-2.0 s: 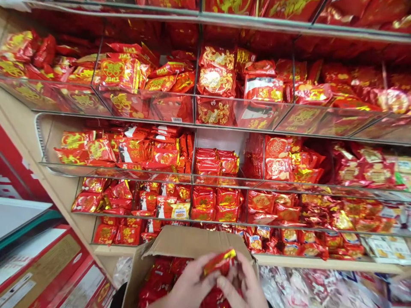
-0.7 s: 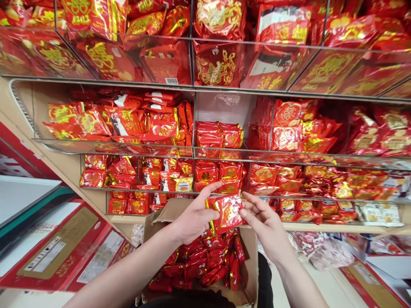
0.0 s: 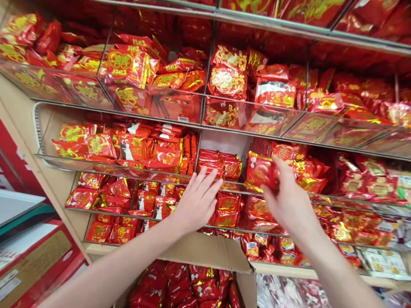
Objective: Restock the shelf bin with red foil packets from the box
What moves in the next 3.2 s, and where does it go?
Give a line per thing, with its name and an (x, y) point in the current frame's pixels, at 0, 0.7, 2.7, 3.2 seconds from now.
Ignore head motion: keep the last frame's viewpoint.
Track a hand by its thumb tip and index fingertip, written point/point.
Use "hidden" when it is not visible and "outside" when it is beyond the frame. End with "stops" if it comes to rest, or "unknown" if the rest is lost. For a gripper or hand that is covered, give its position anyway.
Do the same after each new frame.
red foil packet: hidden hidden (231, 277) (225, 251)
left hand: (213, 203)/(222, 185) (208, 197)/(219, 178) (220, 256)/(220, 222) (225, 257)/(227, 247)
right hand: (262, 187)/(270, 159) (236, 158)/(238, 158) (239, 278)/(235, 267) (239, 251)/(236, 252)

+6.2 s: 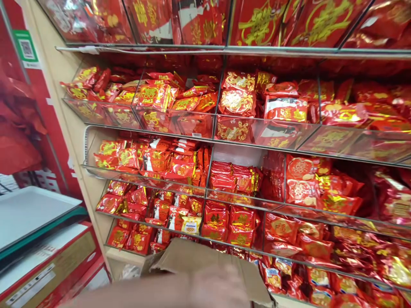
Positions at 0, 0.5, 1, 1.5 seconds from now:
red foil packet: hidden hidden outside (225, 296)

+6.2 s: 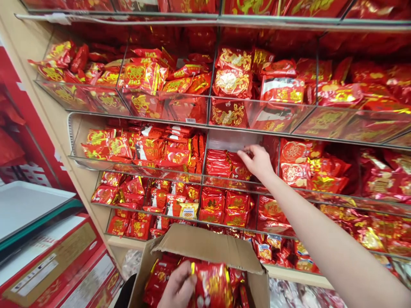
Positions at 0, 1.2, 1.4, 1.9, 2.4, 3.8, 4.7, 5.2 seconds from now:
red foil packet: (211, 285) (228, 280) (226, 285) (225, 288) (233, 273) (243, 163) (246, 166) (243, 163)
left hand: (201, 268)/(198, 278) (228, 285)/(228, 275) (228, 292)/(228, 278) (219, 270)/(221, 282) (221, 257)/(223, 253) (238, 173)/(237, 162) stops
right hand: (241, 152)/(242, 153) (238, 282)/(236, 270) (241, 284)/(235, 274) (245, 276)/(235, 277) (248, 269)/(244, 259) (242, 175)/(246, 163) (253, 168)/(256, 161) (239, 177)/(247, 161)

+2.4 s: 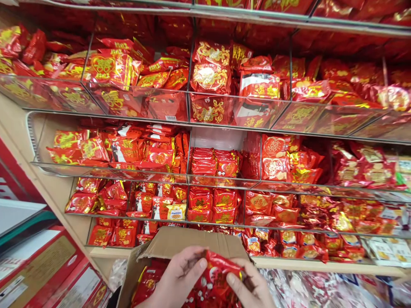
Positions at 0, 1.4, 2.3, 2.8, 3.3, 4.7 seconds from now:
red foil packet: (220, 274) (229, 162) (231, 164) (229, 161) (229, 162) (220, 165)
left hand: (207, 260)/(209, 255) (224, 171)/(223, 161) (225, 173)/(224, 163) (223, 172)/(223, 163) (218, 160)/(221, 154) (209, 166)/(210, 166)
right hand: (234, 268)/(231, 258) (228, 174)/(232, 161) (238, 166)/(241, 159) (225, 176)/(233, 159) (224, 176)/(234, 160) (214, 174)/(214, 164)

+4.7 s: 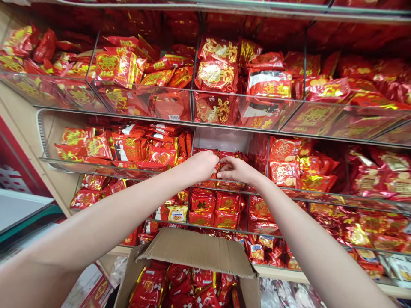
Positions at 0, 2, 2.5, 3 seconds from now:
red foil packet: hidden (197, 305) (225, 259) (225, 260)
left hand: (213, 168)/(213, 167) outside/(206, 287) (219, 267)/(218, 243) (212, 264)/(212, 251)

